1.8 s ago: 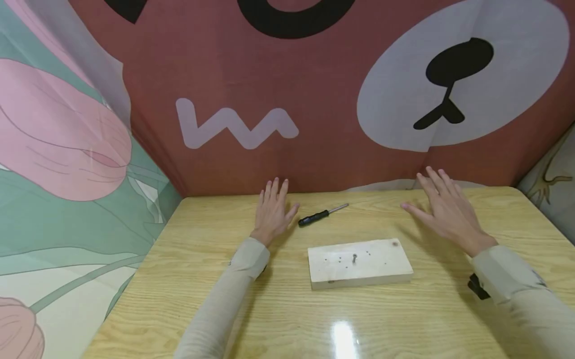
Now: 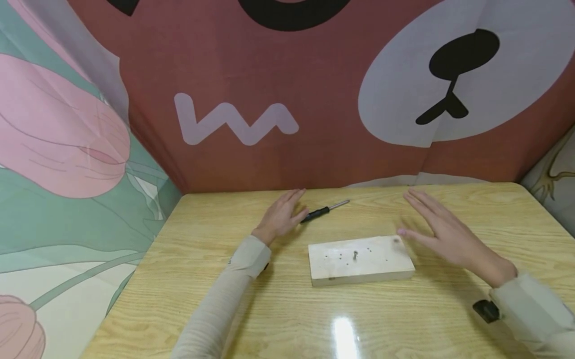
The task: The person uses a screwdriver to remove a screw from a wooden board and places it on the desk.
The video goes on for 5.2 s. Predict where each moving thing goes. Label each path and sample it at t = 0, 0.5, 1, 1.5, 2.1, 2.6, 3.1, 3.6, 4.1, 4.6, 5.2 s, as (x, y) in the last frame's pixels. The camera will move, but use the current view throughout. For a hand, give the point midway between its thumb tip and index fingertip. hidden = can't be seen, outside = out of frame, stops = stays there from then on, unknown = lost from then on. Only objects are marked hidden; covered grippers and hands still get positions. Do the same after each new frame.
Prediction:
left hand: (309, 200) (311, 202) (315, 205) (319, 209) (319, 214) (320, 216) (318, 219) (317, 219) (314, 216) stops
right hand: (405, 211) (399, 226) (394, 235) (391, 242) (388, 250) stops

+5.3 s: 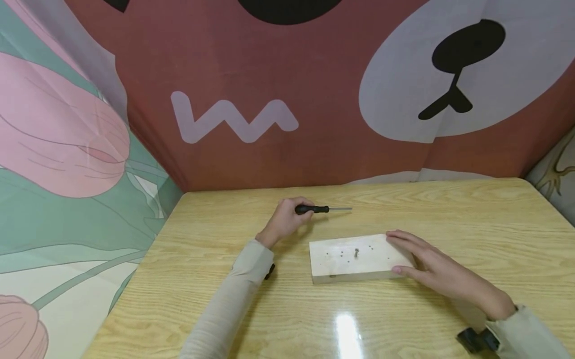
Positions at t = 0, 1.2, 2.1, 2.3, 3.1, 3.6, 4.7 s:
black-handled screwdriver: (324, 209) (323, 207) (329, 207) (330, 206) (332, 209) (331, 210) (350, 222)
left hand: (318, 210) (318, 206) (324, 202) (325, 201) (330, 199) (334, 199) (356, 209)

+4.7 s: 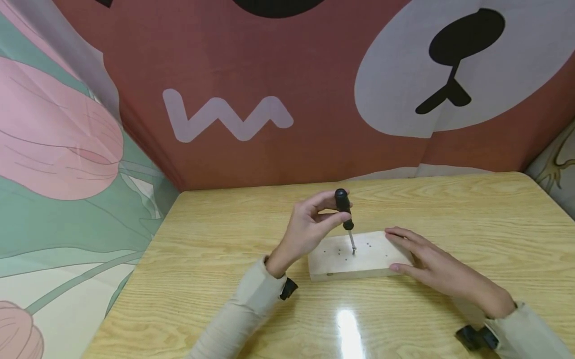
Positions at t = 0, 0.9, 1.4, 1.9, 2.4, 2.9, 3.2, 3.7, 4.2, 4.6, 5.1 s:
black-handled screwdriver: (347, 220) (357, 223) (356, 223) (358, 222) (356, 222) (357, 222) (358, 222) (353, 222) (356, 221) stops
left hand: (352, 207) (365, 211) (364, 213) (363, 211) (360, 210) (362, 211) stops

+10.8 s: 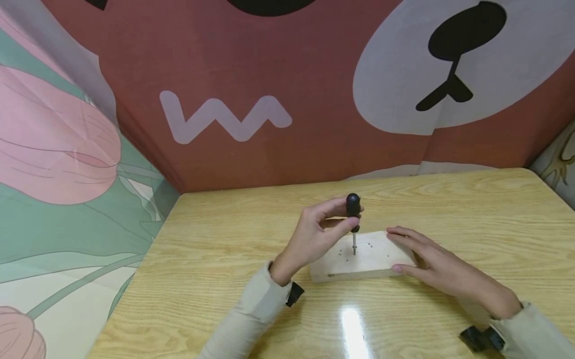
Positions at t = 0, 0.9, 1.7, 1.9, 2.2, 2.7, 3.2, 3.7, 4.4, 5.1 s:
black-handled screwdriver: (354, 221) (353, 220) (353, 219) (353, 220) (353, 220) (353, 220) (352, 219) (346, 215) (331, 213) (324, 215)
left hand: (363, 213) (359, 212) (357, 212) (357, 211) (358, 212) (360, 215) (360, 213) (351, 211) (335, 213) (328, 214)
right hand: (390, 250) (391, 250) (391, 250) (391, 250) (391, 250) (391, 250) (391, 250) (390, 251) (379, 245) (357, 250)

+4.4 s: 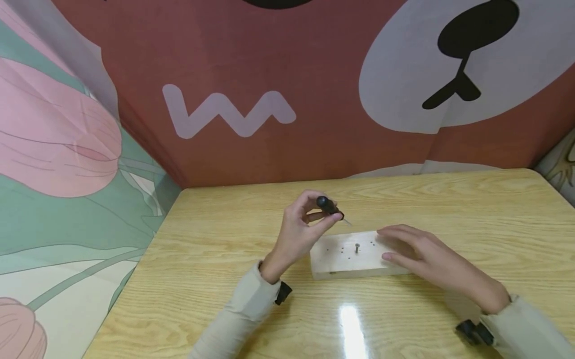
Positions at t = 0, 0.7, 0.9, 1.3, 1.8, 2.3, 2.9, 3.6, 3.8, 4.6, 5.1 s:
black-handled screwdriver: (335, 210) (328, 212) (327, 212) (325, 212) (323, 211) (319, 210) (308, 206) (311, 204) (314, 201) (318, 196) (319, 196)
small metal screw: (357, 248) (357, 248) (356, 248) (355, 248) (358, 245) (373, 241) (396, 224) (403, 218) (403, 216) (402, 215) (407, 219)
left hand: (339, 211) (332, 212) (330, 212) (327, 212) (325, 210) (318, 210) (309, 207) (309, 206) (311, 204) (317, 197) (316, 198)
right hand: (382, 244) (361, 248) (358, 250) (357, 249) (361, 244) (377, 239) (401, 228) (410, 221) (409, 219) (408, 218) (412, 220)

